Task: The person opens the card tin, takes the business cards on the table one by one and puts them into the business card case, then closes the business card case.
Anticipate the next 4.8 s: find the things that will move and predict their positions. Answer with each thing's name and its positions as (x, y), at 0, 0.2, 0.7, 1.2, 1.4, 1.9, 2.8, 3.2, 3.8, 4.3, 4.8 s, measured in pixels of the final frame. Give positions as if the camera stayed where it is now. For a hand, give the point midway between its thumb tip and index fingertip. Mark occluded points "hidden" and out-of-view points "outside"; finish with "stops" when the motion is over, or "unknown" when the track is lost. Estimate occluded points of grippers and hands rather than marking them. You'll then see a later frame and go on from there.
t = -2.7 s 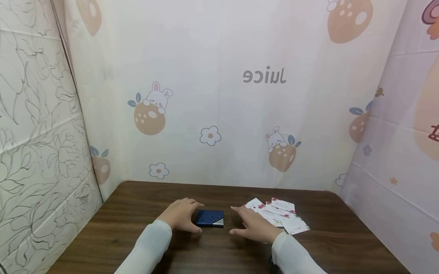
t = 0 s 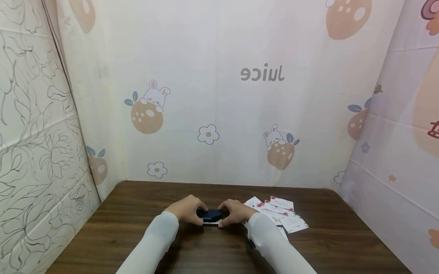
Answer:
left hand: (211, 219) (208, 218) (204, 212) (206, 203) (206, 201) (207, 201) (207, 202) (206, 205) (206, 213) stops

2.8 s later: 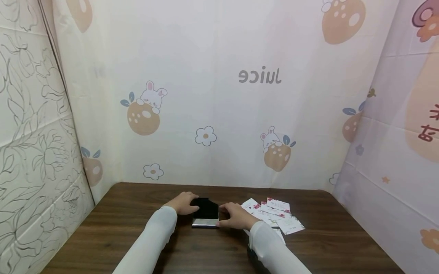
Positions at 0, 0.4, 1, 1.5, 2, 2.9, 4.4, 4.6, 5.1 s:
left hand: (204, 204) (203, 207) (203, 214) stops
right hand: (224, 217) (224, 218) (225, 217) (225, 217) (224, 218) (241, 213) (284, 206) stops

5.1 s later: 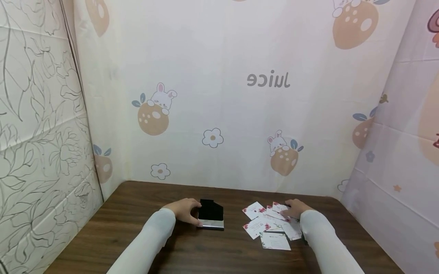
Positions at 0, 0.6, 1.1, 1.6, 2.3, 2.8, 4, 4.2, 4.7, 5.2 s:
white business card with red flowers: (282, 209) (282, 207) (283, 207) (283, 206) (278, 202) (255, 201) (213, 207) (211, 208) (211, 212) (210, 216)
right hand: (292, 210) (292, 210) (293, 208) (295, 205) (289, 200) (267, 198) (221, 202) (219, 203) (219, 208) (219, 214)

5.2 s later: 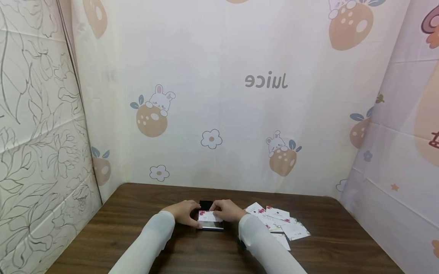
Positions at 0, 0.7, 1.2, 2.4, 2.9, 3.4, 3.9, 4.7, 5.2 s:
right hand: (219, 215) (218, 218) (218, 219) (238, 213) (264, 212) (281, 212) (285, 213) stops

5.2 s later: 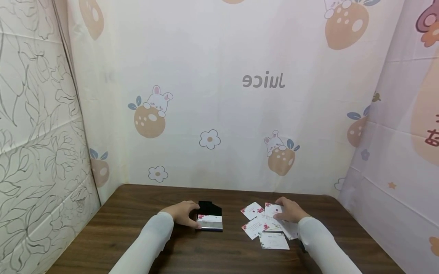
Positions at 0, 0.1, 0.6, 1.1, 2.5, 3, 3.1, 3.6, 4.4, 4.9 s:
white business card with red flowers: (275, 211) (275, 210) (276, 211) (277, 211) (247, 206) (228, 207) (225, 208) (213, 210) (211, 214) (209, 216)
right hand: (283, 212) (282, 212) (285, 210) (286, 207) (256, 201) (236, 202) (233, 203) (221, 205) (218, 209) (217, 212)

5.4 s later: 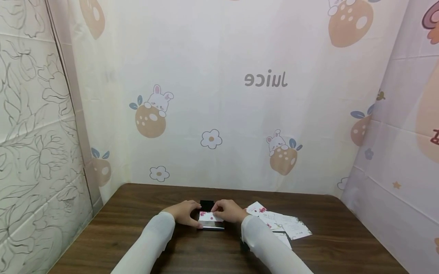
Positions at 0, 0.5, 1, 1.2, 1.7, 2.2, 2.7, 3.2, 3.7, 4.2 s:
right hand: (219, 215) (220, 218) (220, 219) (220, 220) (222, 220) (238, 215) (265, 218) (284, 220) (296, 225) (303, 230)

